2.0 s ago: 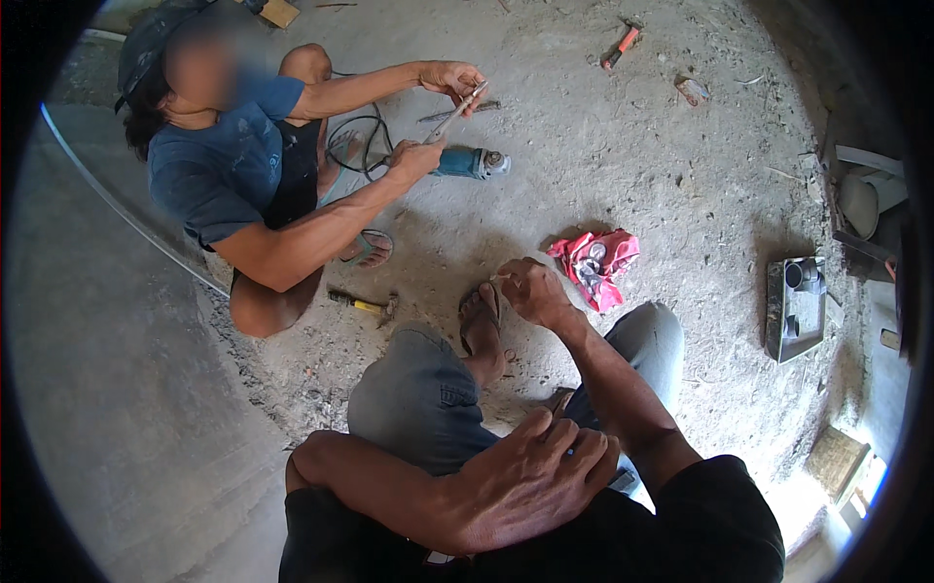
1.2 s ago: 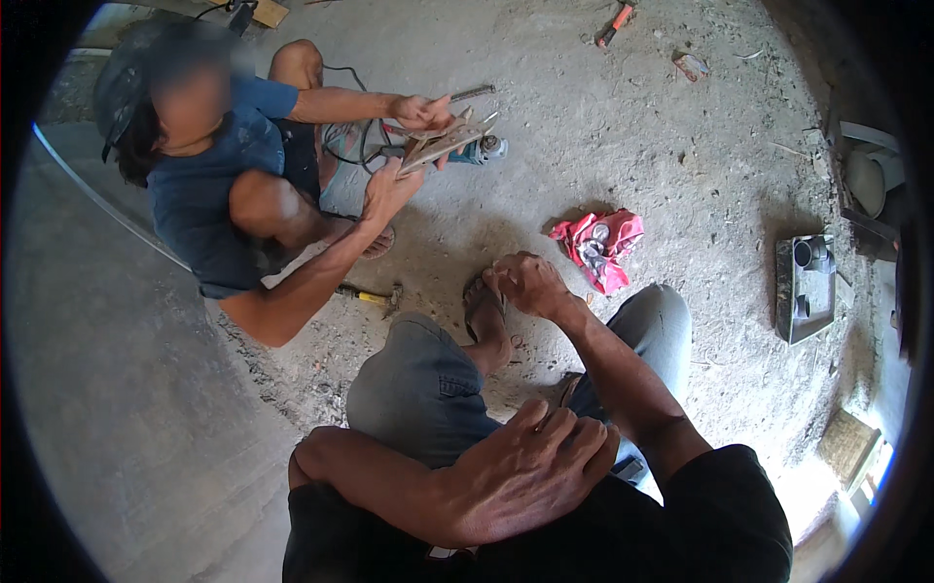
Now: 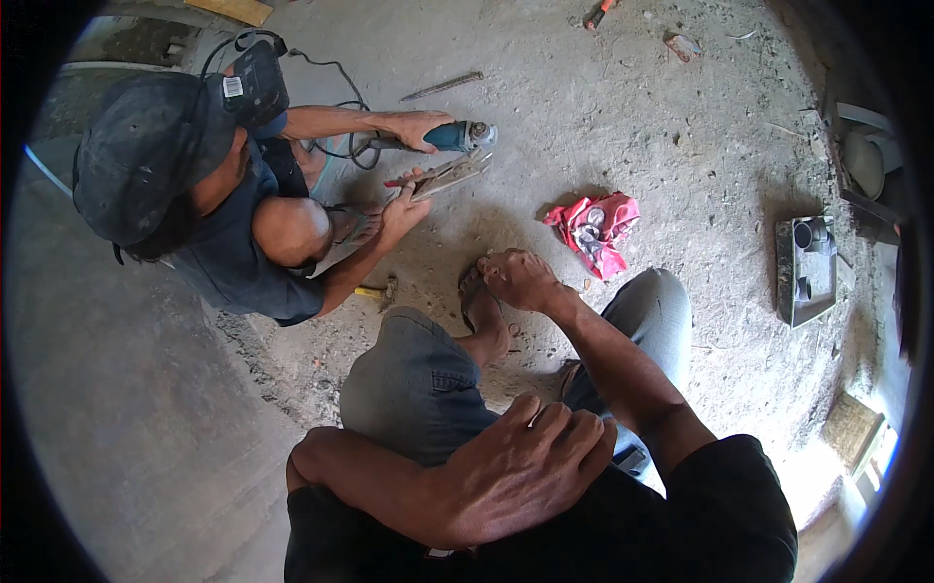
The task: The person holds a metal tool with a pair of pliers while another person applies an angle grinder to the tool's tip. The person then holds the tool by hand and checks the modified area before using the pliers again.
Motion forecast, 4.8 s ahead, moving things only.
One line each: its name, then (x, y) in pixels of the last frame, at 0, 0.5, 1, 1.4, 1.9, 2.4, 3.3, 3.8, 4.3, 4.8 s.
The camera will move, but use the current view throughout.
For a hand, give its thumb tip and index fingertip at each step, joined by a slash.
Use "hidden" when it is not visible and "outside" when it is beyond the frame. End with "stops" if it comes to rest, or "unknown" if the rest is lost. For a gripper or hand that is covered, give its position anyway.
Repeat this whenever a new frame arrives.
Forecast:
metal locking pliers: (444, 176) (447, 171) (451, 160) (454, 158) (452, 161) (447, 201) (451, 202) (484, 197) (616, 219) (467, 135)
teal angle grinder: (448, 137) (449, 137) (447, 135) (444, 138) (444, 135) (449, 144) (452, 142) (441, 122) (419, 99) (416, 99)
crumpled pink cloth: (594, 230) (594, 230) (594, 230) (594, 230) (594, 230) (594, 230) (594, 230) (594, 230) (601, 234) (460, 144)

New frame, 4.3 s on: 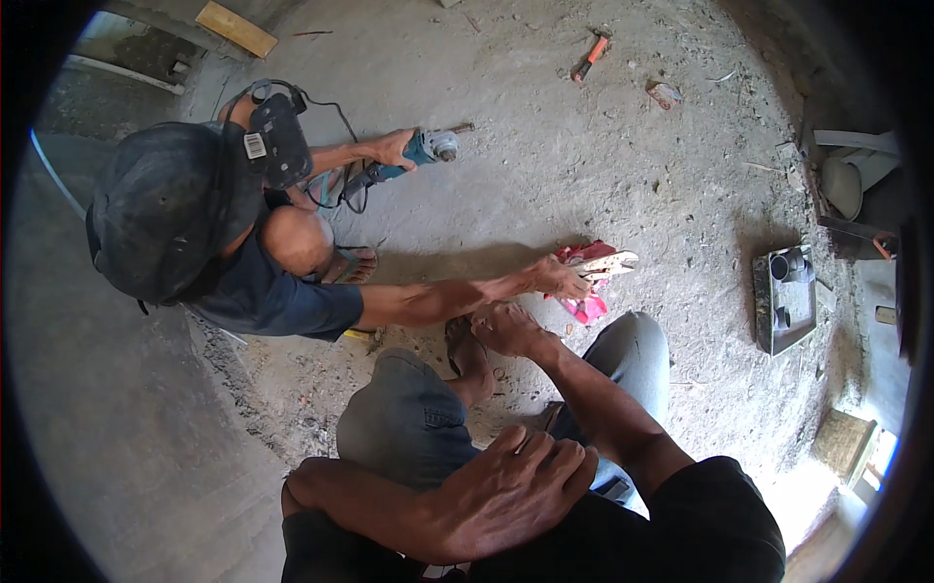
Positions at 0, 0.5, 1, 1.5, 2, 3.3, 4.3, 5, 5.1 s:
metal locking pliers: (598, 267) (460, 186) (459, 254) (440, 230) (442, 225) (445, 211) (442, 213) (448, 203) (444, 204)
teal angle grinder: (416, 149) (413, 150) (438, 193) (440, 199) (445, 202) (451, 205) (454, 205) (464, 196) (459, 197)
crumpled pink cloth: (584, 281) (453, 195) (453, 217) stops
left hand: (552, 487)/(589, 448) (553, 486)/(590, 445) (559, 484)/(575, 451) (557, 487)/(579, 450) (560, 482)/(588, 443) (559, 463)/(579, 430) (561, 461)/(578, 428) (566, 460)/(584, 424) (565, 456)/(582, 422)

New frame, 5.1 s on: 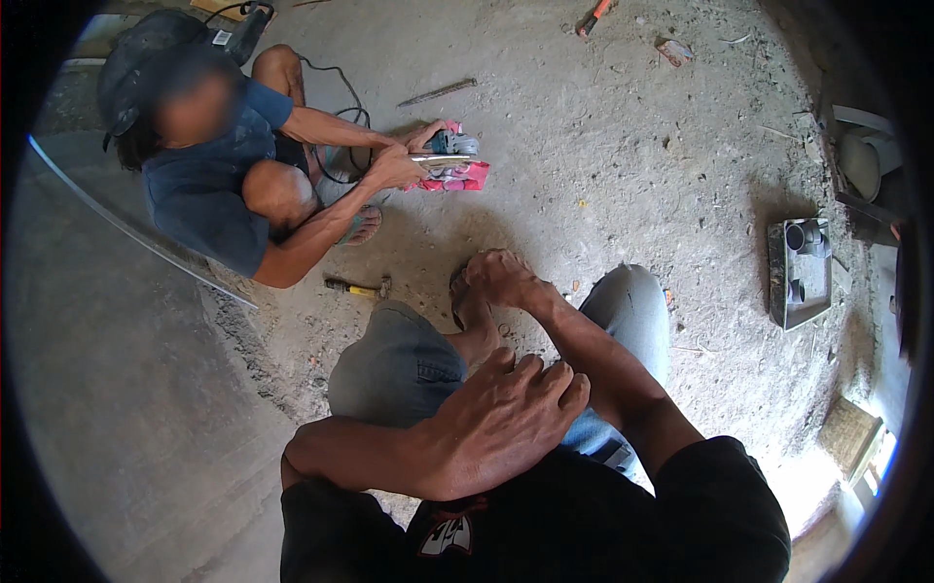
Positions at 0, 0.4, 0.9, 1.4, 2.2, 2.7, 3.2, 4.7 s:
metal locking pliers: (441, 159) (440, 167) (441, 162) (441, 165) (430, 162) (431, 168) (430, 168) (424, 169)
teal angle grinder: (438, 143) (445, 152) (433, 169) (454, 128) (470, 131) (476, 132) (478, 133) (485, 130)
left hand: (552, 415)/(570, 378) (561, 400)/(571, 363) (503, 439)/(520, 400) (553, 427)/(570, 383) (508, 418)/(513, 383) (503, 417)/(504, 381) (498, 408)/(496, 375) (505, 401)/(507, 367)
right hand: (470, 275)/(478, 269) (557, 205)/(554, 196) (688, 200)/(681, 198) (658, 257)/(682, 244) (649, 323)/(697, 324) (650, 320)/(696, 324) (647, 324)/(687, 323) (650, 330)/(690, 326)

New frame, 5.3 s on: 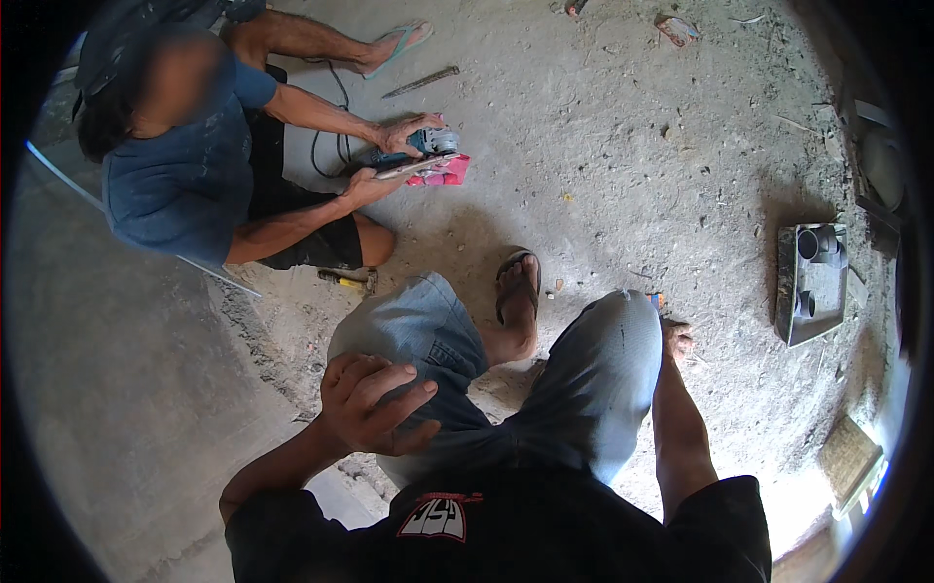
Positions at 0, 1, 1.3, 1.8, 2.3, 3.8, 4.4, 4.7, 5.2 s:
metal locking pliers: (413, 168) (374, 160) (382, 177) (402, 174) (408, 168) (412, 159) stops

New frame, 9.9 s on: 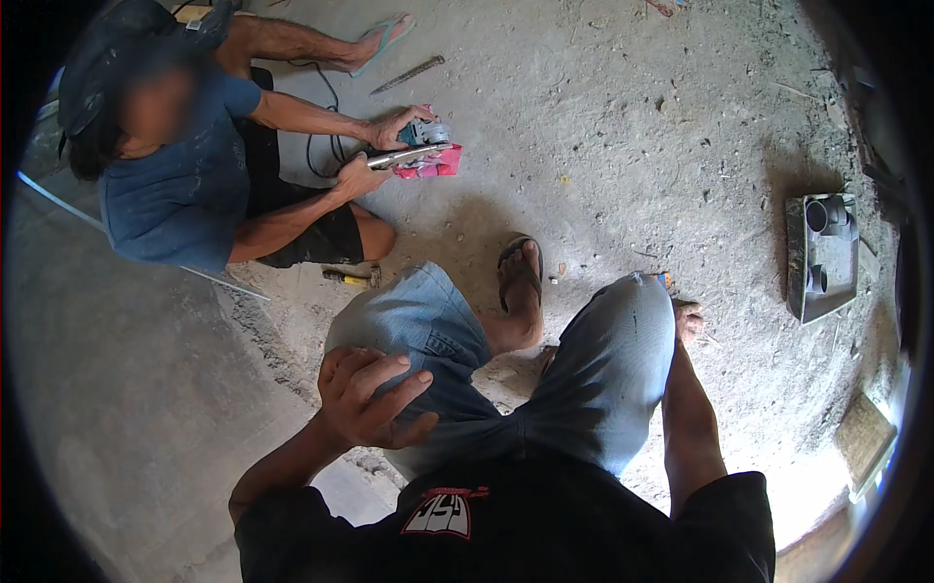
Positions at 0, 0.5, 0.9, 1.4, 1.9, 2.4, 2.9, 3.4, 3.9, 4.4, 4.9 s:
metal locking pliers: (407, 156) (410, 160) (411, 161) (408, 167) (402, 178) (403, 176) (396, 192) (395, 194) (394, 191) (400, 189) (378, 174)

